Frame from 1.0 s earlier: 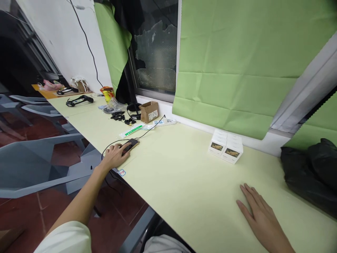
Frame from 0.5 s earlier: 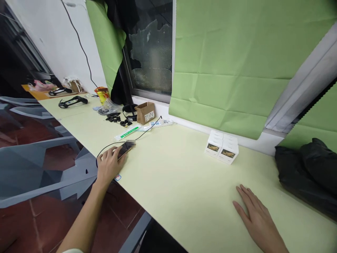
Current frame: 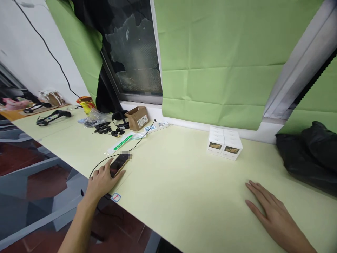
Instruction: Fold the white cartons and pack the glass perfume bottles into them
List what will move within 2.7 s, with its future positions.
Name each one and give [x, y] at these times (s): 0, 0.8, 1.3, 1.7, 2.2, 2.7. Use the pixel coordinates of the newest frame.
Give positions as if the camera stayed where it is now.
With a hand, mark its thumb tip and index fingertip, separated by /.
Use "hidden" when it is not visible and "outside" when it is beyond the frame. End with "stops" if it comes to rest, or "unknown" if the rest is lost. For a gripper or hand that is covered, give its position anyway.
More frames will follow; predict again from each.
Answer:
left hand: [124, 169]/[112, 159] [179, 178]/[180, 168] [176, 178]/[179, 172] [175, 176]/[174, 179] [166, 182]/[167, 188] [168, 176]/[169, 178]
right hand: [249, 204]/[248, 184] [250, 202]/[247, 185] [272, 203]/[268, 197] [270, 203]/[265, 195] [266, 202]/[264, 197] [276, 208]/[274, 212]

